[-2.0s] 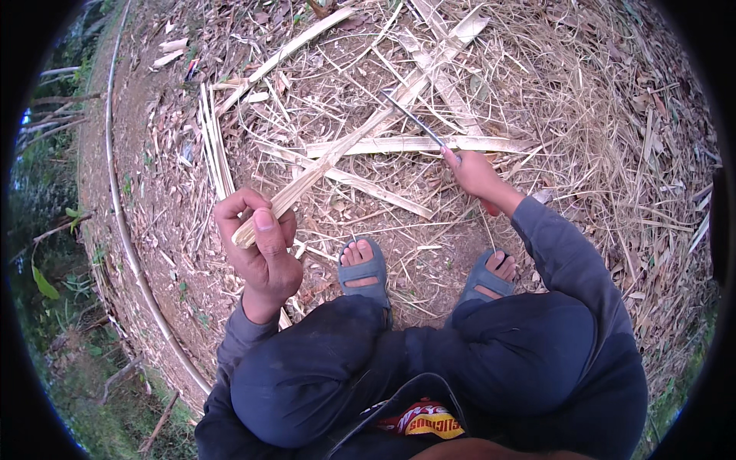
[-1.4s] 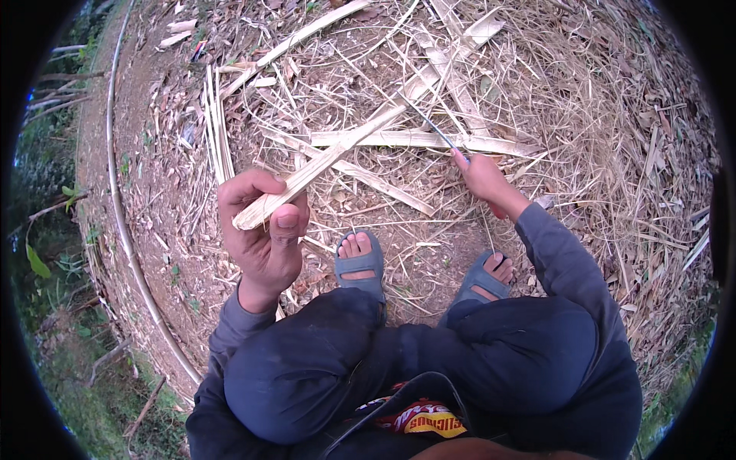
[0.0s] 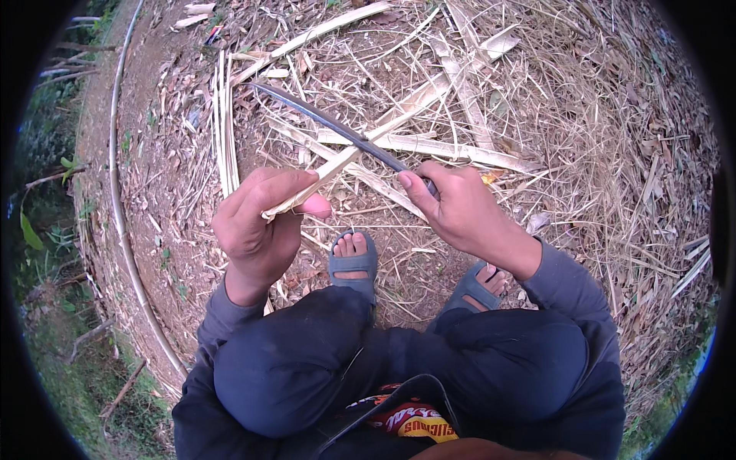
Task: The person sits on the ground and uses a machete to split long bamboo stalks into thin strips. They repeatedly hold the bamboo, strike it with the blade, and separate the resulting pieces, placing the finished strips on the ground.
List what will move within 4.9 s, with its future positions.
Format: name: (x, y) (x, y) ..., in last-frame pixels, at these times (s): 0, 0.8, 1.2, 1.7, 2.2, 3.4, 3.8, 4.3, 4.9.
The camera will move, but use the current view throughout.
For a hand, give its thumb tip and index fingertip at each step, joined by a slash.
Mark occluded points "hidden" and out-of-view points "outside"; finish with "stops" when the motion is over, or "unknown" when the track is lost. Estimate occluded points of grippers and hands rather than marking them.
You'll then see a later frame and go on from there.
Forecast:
machete with wooden handle: (359, 141) (440, 153) (448, 158) (440, 167) (440, 167) (449, 166) (448, 161) (457, 96) (438, 137)
flat bamboo strip with one brown side: (357, 147) (256, 162) (303, 173) (350, 154) (410, 163) (358, 127) (368, 108) (366, 108) (373, 126)
left hand: (297, 195)/(310, 174) (65, 249)/(90, 201) (199, 120)/(221, 111) (223, 100)/(246, 99) (402, 232)/(397, 242) (187, 176)/(296, 162) (227, 165)/(334, 146) (224, 108)/(311, 115) (232, 156)/(294, 162)
right hand: (401, 186)/(423, 193) (457, 176)/(469, 199) (459, 183)/(475, 194) (410, 208)/(406, 226) (406, 176)/(395, 194) (469, 204)/(473, 175) (465, 201)/(472, 184) (481, 163)/(483, 139) (449, 179)/(457, 178)

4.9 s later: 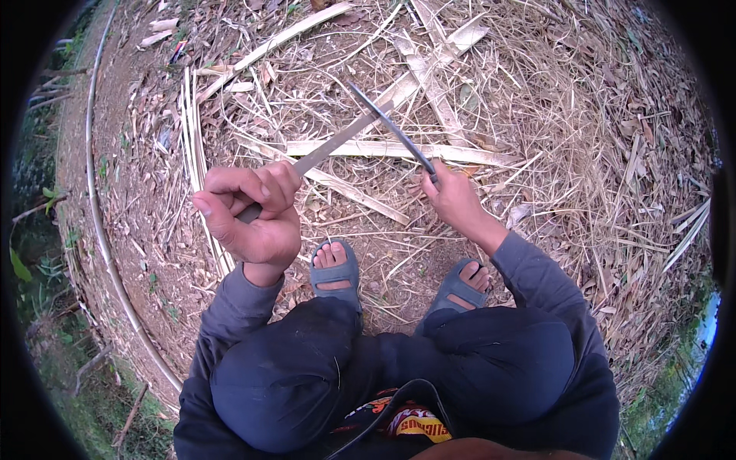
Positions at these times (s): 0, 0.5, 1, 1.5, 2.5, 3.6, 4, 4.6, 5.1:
machete with wooden handle: (405, 140) (384, 148) (422, 141) (391, 155) (383, 149) (389, 149) (407, 132) (428, 126) (381, 148)
flat bamboo strip with one brown side: (328, 147) (325, 150) (332, 156) (332, 157) (355, 181) (360, 201) (364, 214) (316, 175) (310, 173)
left hand: (190, 199)/(252, 194) (205, 200)/(266, 198) (250, 216)/(299, 220) (210, 238)/(272, 204) (373, 300)/(359, 271) (391, 280)/(371, 277) (402, 286)/(378, 285) (301, 205)/(320, 206) (182, 229)/(290, 198)
right hand: (421, 181)/(429, 179) (428, 177)/(434, 174) (439, 175)/(445, 176) (425, 188)/(429, 183) (421, 196)/(427, 193) (434, 170)/(441, 165) (443, 150)/(454, 149) (452, 151)/(460, 150) (424, 184)/(433, 185)

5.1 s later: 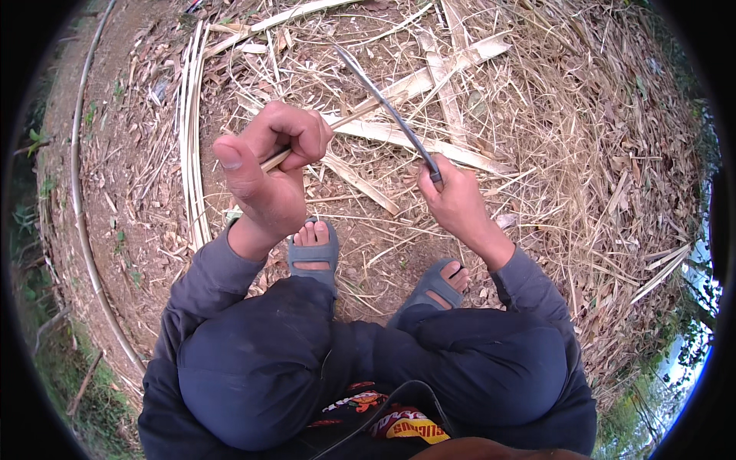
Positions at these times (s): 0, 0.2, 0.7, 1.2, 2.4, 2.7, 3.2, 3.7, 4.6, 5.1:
machete with wooden handle: (403, 123) (346, 145) (347, 144) (401, 112) (384, 111) (428, 120) (403, 126) (403, 126) (429, 134) (356, 156)
flat bamboo strip with one brown side: (338, 124) (327, 138) (327, 130) (323, 118) (321, 123) (323, 116) (286, 129) (369, 129) (355, 138) (358, 145)
left hand: (179, 157)/(304, 151) (212, 175)/(315, 166) (230, 196)/(328, 188) (174, 180)/(278, 182) (217, 217)/(318, 193) (177, 171)/(284, 180) (125, 38)/(144, 61) (365, 146)/(382, 170) (342, 167)/(365, 171) (344, 180)/(358, 189)
right hand: (423, 174)/(432, 177) (401, 198)/(409, 193) (411, 193)/(415, 190) (429, 163)/(434, 163) (425, 166)/(430, 167) (444, 160)/(451, 164) (422, 160)/(427, 142) (402, 177)/(386, 215) (445, 181)/(450, 176) (413, 215)/(431, 191)

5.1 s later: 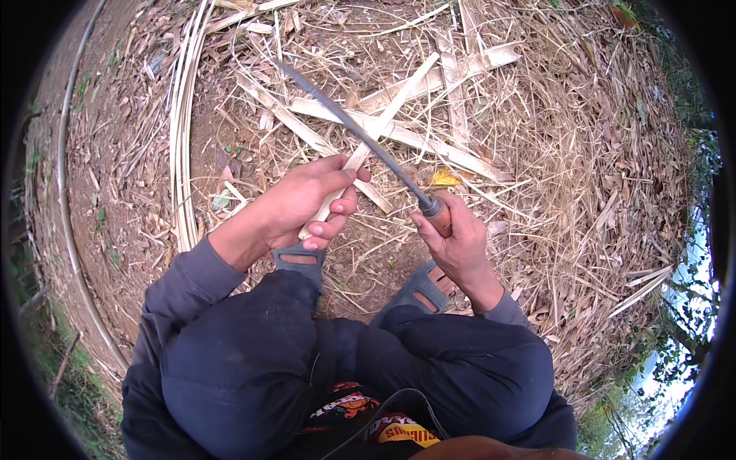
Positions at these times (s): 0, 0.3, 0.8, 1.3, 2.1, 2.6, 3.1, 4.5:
machete with wooden handle: (377, 152) (353, 190) (440, 148) (427, 128) (403, 147) (430, 136) (363, 167) (414, 166)
flat bamboo strip with one brown side: (370, 139) (367, 158) (365, 166) (381, 147) (373, 162) (375, 160) (376, 157) (390, 119)
left hand: (352, 174)/(364, 185) (346, 201)/(343, 224) (348, 186)/(359, 197) (385, 248)/(403, 177) (371, 244)/(376, 192) (369, 243)/(372, 196) (366, 244)/(364, 199) (324, 110)/(304, 119)
right hand: (416, 216)/(437, 195) (403, 230)/(420, 209) (452, 201)/(464, 209) (438, 189)/(446, 193) (412, 226)/(430, 199) (432, 201)/(442, 201) (416, 208)/(431, 201) (379, 198)/(391, 196)

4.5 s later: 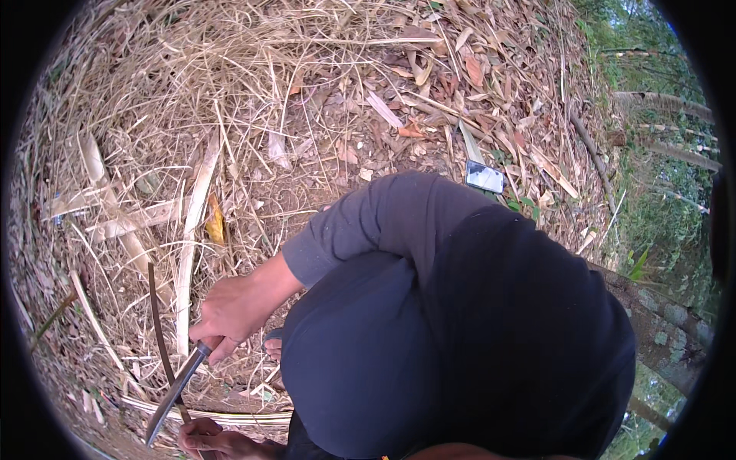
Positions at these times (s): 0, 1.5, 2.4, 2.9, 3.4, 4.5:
machete with wooden handle: (182, 382) (167, 307) (161, 351) (194, 376) (190, 374) (179, 337)
flat bamboo strip with one brown side: (163, 351) (142, 361) (152, 417) (171, 418) (180, 392) (182, 396)
left hand: (176, 436)/(184, 415) outside/(112, 403) outside/(189, 441) outside outside/(224, 456) outside
right hand: (220, 362)/(221, 336) (209, 317)/(213, 302) (197, 345)/(184, 342) (204, 355)/(181, 353) (210, 349)/(190, 348) (192, 307)/(183, 306)

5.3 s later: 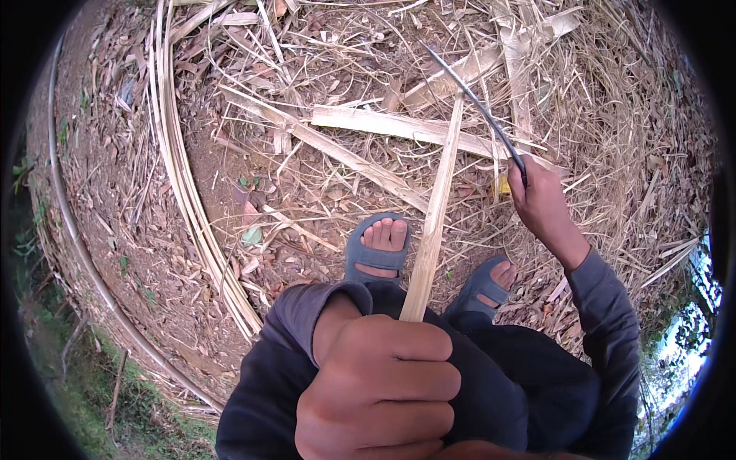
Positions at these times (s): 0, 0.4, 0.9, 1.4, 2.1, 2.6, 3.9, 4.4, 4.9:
machete with wooden handle: (486, 116) (508, 134) (436, 142) (385, 187) (509, 124) (412, 201) (489, 130) (483, 121) (508, 117)
flat bamboo strip with one brown side: (432, 230) (441, 233) (449, 227) (445, 243) (482, 230) (486, 255) (491, 239) (505, 267) (518, 239)
left hand: (427, 430)/(412, 419) (406, 445)/(382, 429) outside/(363, 419) outside/(364, 416) outside/(362, 411) outside/(383, 418) outside/(384, 409) outside/(384, 415) outside/(362, 388)
right hand: (515, 167)/(518, 166) (525, 182)/(530, 190) (485, 211)/(503, 209) (478, 226)/(488, 216) (526, 166)/(532, 174) (492, 253)/(506, 242) (510, 193)/(522, 186) (512, 178)/(521, 180) (522, 161)/(529, 168)

